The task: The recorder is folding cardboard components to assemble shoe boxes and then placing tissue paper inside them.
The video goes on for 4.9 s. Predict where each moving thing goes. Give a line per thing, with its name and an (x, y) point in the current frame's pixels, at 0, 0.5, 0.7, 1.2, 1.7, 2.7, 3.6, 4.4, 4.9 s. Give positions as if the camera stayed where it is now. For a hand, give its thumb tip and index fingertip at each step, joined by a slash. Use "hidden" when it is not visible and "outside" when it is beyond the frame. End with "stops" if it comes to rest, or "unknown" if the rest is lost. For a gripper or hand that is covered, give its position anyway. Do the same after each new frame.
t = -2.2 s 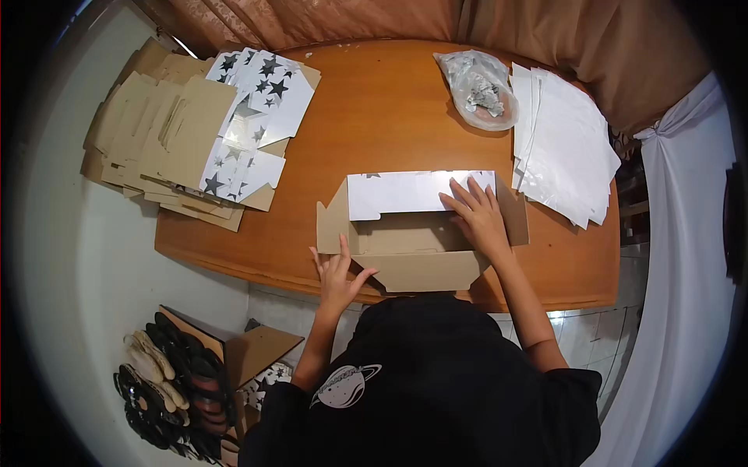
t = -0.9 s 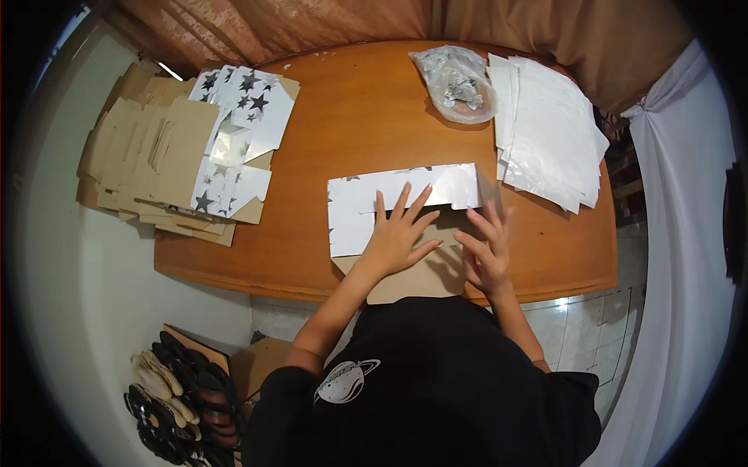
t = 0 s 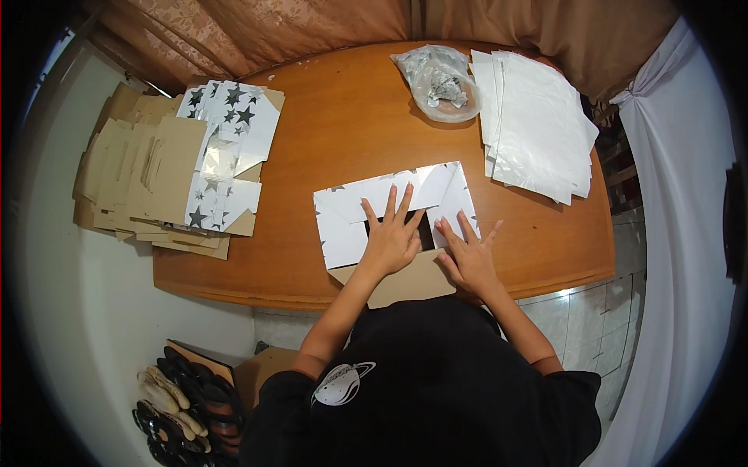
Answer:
white star-patterned shoe box: (400, 224) (398, 225) (397, 226) (396, 226) (394, 215) (395, 213) (400, 211) (443, 162) (423, 182)
left hand: (415, 234)/(424, 207) (352, 264)/(349, 238) (362, 276)/(353, 240) (346, 278)/(333, 238) (333, 233)/(318, 219) (397, 245)/(383, 217) (425, 239)/(398, 181) (494, 167)/(480, 106) (312, 204)/(334, 152)
right hand: (437, 257)/(442, 222) (454, 273)/(451, 238) (447, 275)/(439, 239) (459, 268)/(455, 232) (457, 214)/(464, 190) (415, 246)/(418, 218) (467, 182)/(479, 159) (459, 216)/(507, 171) (445, 236)/(448, 206)

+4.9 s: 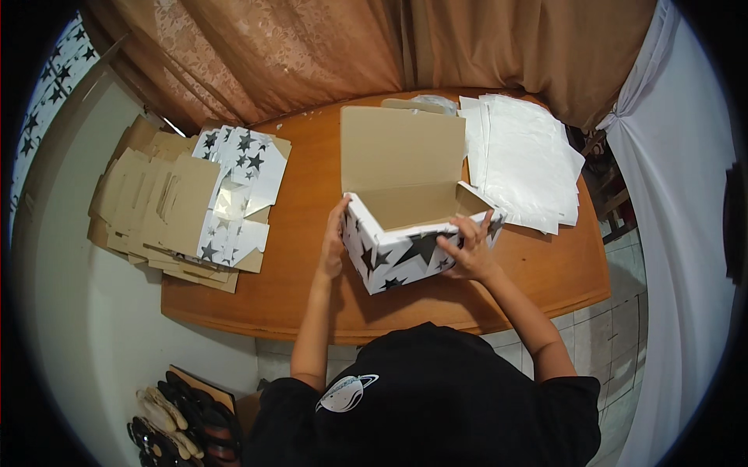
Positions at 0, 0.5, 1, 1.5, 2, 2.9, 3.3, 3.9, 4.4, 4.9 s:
white star-patterned shoe box: (415, 222) (401, 227) stops
white tissue paper sheet: (528, 160) (528, 160) (528, 160) (530, 165) (504, 209) (398, 204) (399, 212) (400, 218) (401, 223) (404, 225)
left hand: (314, 239)/(334, 196) (336, 221)/(340, 208) (438, 220)/(427, 192) (493, 215)/(494, 200) (478, 173)/(469, 152) (393, 218)/(390, 190) (389, 228)/(391, 202) (400, 271)/(411, 251) (397, 288)/(413, 251) (398, 292)/(409, 253)
right hand: (437, 270)/(436, 241) (419, 285)/(418, 259) (468, 236)/(469, 213) (515, 226)/(515, 219) (505, 261)/(505, 251) (421, 239)/(414, 214) (431, 222)/(428, 190) (430, 261)/(425, 237) (442, 259)/(421, 238) (440, 269)/(415, 244)

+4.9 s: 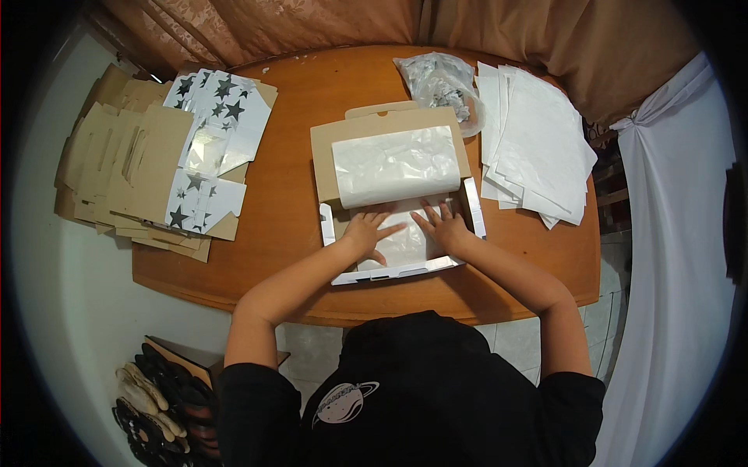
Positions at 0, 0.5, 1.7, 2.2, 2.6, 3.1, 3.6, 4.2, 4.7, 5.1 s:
white tissue paper sheet: (400, 196) (398, 195) (402, 204) (402, 204) (402, 204) (402, 204) (399, 198) (402, 218) (401, 237) (399, 238)
small silica gel packet: hidden hidden hidden (450, 109) (467, 106) (361, 252) stops
left hand: (386, 270)/(401, 226) (392, 261)/(414, 225) (443, 124)/(440, 116) (438, 117)/(435, 113) (396, 134)/(399, 119) (303, 182)/(306, 173) (339, 173)/(324, 157) (332, 211)/(344, 207) (349, 257)/(359, 249) (365, 246)/(366, 224)
right hand: (434, 248)/(409, 217) (438, 242)/(418, 217) (455, 122)/(451, 110) (452, 118)/(451, 112) (468, 120)/(468, 112) (456, 170)/(461, 156) (451, 170)/(463, 152) (463, 191)/(458, 186) (457, 237)/(445, 231) (450, 275)/(443, 262)

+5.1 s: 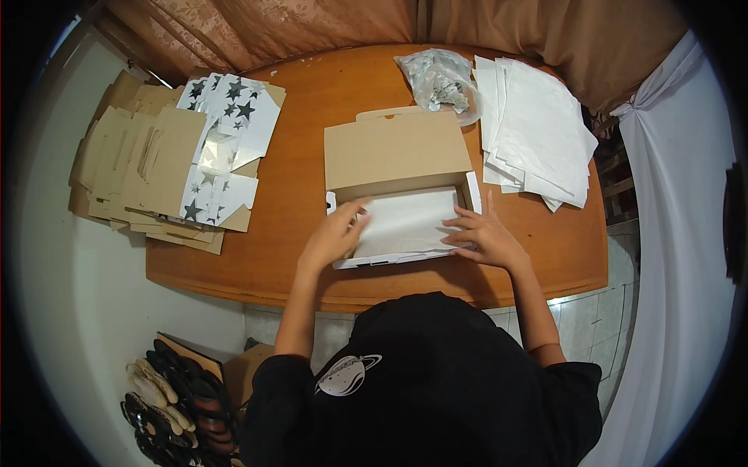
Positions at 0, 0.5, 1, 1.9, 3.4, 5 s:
white tissue paper sheet: (406, 222) (412, 213) (410, 204) (404, 217) (408, 219) hidden
left hand: (373, 228)/(374, 209) (354, 240)/(360, 194) (357, 185)/(353, 185) (355, 195)/(348, 195) (384, 235)/(384, 217) (364, 237)/(325, 200)
right hand: (456, 256)/(449, 245) (467, 176)/(466, 170) (474, 202)/(469, 194) (466, 208)/(448, 190) (452, 238)/(441, 237) (446, 239)/(459, 194)

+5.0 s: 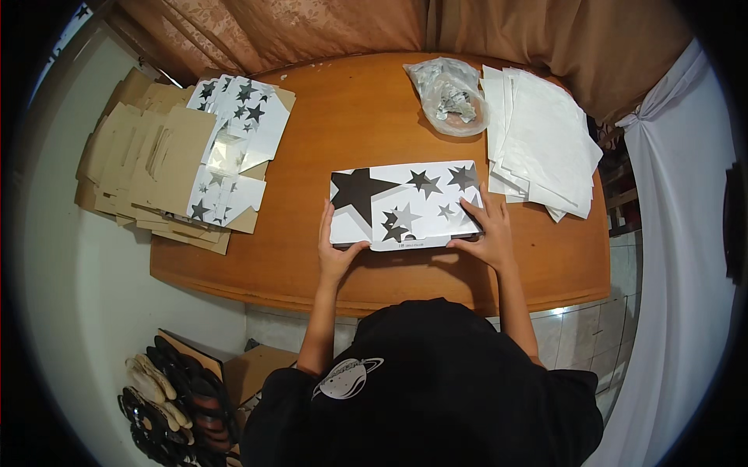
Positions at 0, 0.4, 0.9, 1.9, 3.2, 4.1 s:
left hand: (369, 243)/(332, 206) (367, 239)/(331, 207) (368, 237)/(334, 211) (391, 252)/(389, 242) (396, 246)/(394, 236) (420, 208)/(412, 160)
right hand: (450, 248)/(464, 203) (447, 239)/(464, 202) (444, 234)/(460, 201) (447, 237)/(461, 202) (409, 238)/(409, 222) (489, 168)/(493, 153)

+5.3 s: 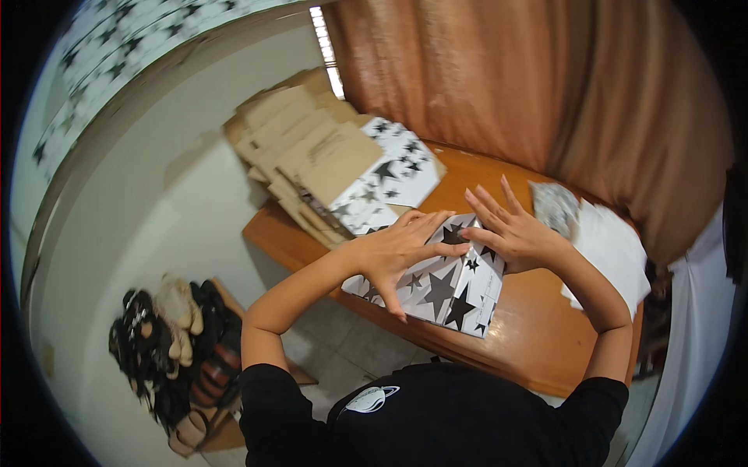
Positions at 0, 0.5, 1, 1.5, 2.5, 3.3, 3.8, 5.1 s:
white star-patterned shoe box: (432, 274) (177, 174) hidden hidden hidden hidden hidden hidden
flat star-patterned cardboard box blank: (368, 175) (368, 175) (368, 175) (368, 175) (368, 175) (373, 179) (382, 187) (473, 259)
left hand: (398, 321)/(467, 248) (194, 287)/(147, 237) unknown
right hand: (495, 257)/(460, 229) (265, 188)/(250, 120) unknown

